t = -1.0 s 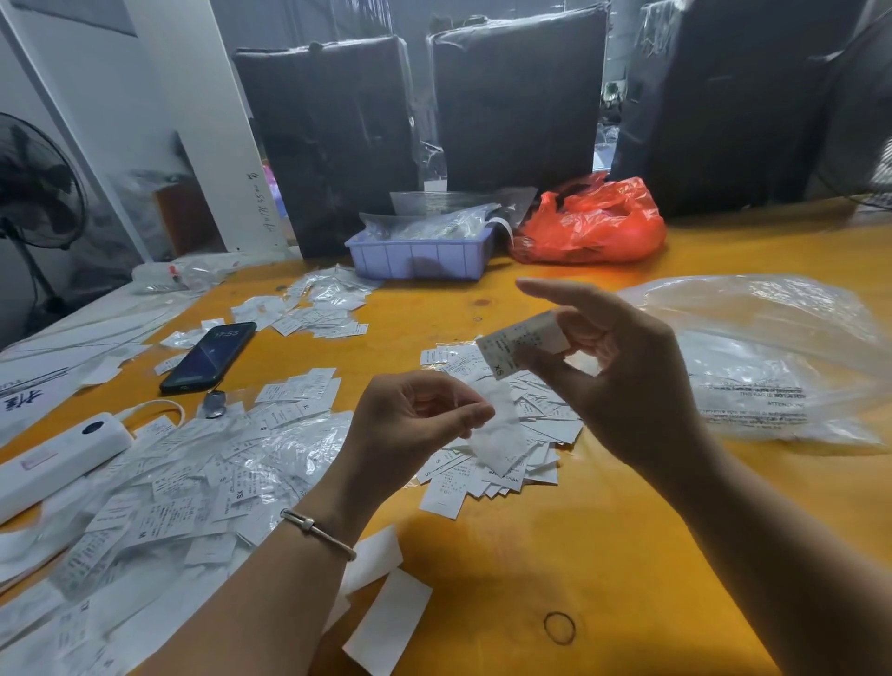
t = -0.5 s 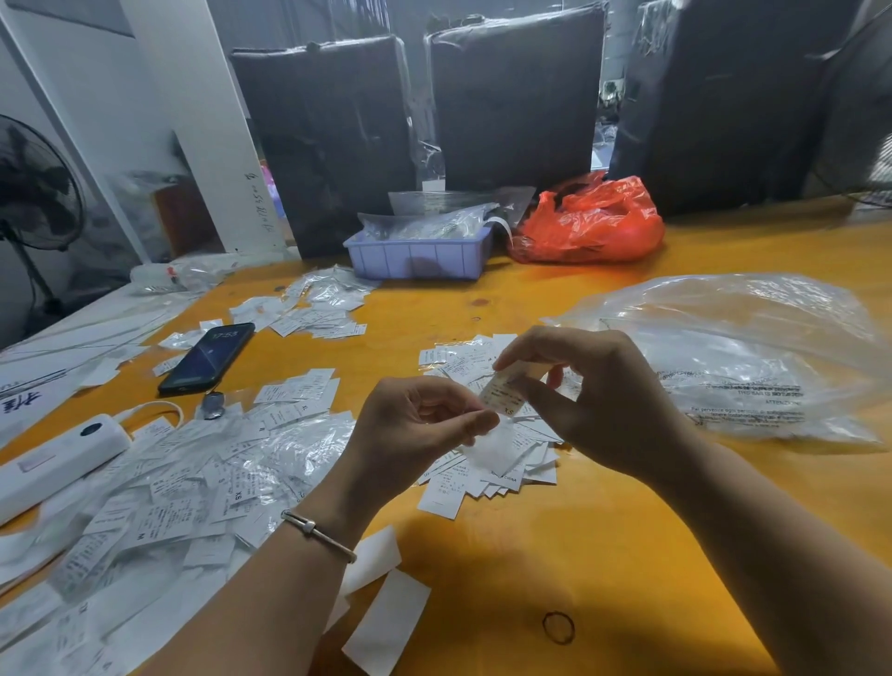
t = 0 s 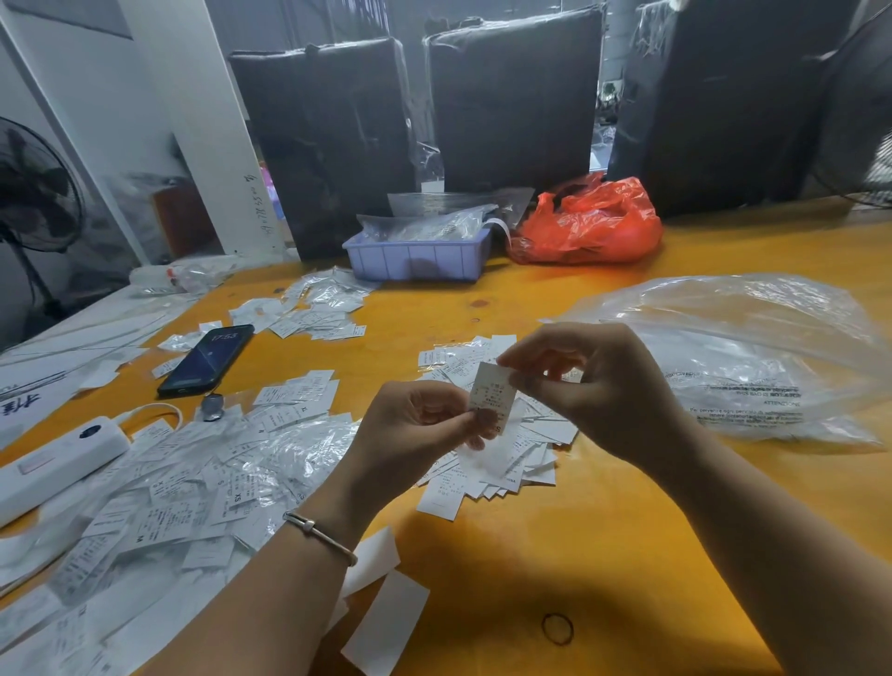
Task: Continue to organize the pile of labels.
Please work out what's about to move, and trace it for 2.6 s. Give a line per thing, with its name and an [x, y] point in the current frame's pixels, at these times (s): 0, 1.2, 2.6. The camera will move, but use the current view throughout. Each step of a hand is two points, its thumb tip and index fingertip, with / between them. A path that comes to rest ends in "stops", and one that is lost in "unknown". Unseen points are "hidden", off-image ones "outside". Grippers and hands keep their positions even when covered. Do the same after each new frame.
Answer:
white printed label: [491, 396] [487, 435] [502, 450]
left hand: [491, 415]/[498, 413] [481, 408]/[484, 388] [319, 384]/[336, 384]
right hand: [510, 378]/[499, 362] [505, 407]/[498, 394] [518, 406]/[513, 384]

